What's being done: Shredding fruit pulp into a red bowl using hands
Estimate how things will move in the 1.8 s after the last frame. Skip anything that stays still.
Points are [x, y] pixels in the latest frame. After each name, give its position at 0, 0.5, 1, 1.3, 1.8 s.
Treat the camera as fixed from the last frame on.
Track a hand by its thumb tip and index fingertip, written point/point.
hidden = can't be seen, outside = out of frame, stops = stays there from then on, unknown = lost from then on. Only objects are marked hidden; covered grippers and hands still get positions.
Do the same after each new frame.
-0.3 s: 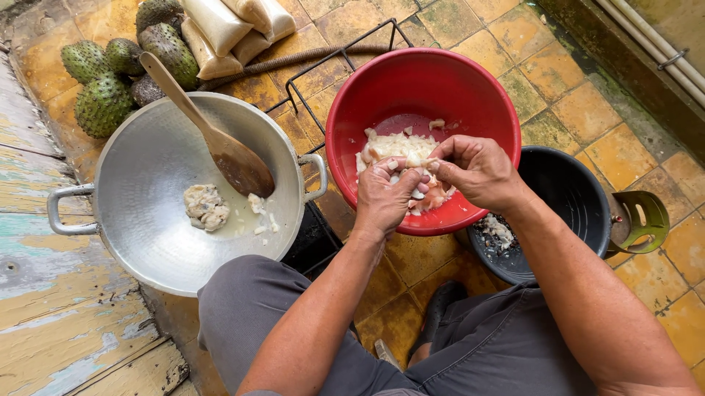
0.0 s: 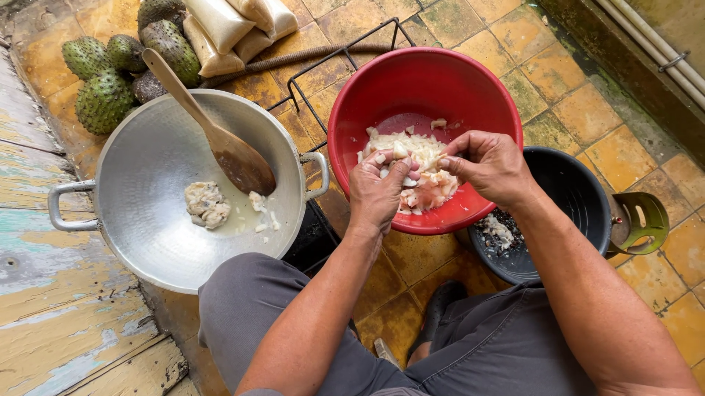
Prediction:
clump of white soursop pulp: [408, 171] [422, 172] [419, 183] [424, 179] [438, 168]
left hand: [409, 160]/[407, 156] [415, 166]/[425, 166] [397, 151]/[423, 163] [391, 144]/[428, 153] [374, 145]/[436, 158]
right hand: [441, 164]/[446, 156] [437, 161]/[430, 157] [449, 164]/[444, 158] [430, 164]/[428, 170] [429, 179]/[436, 158]

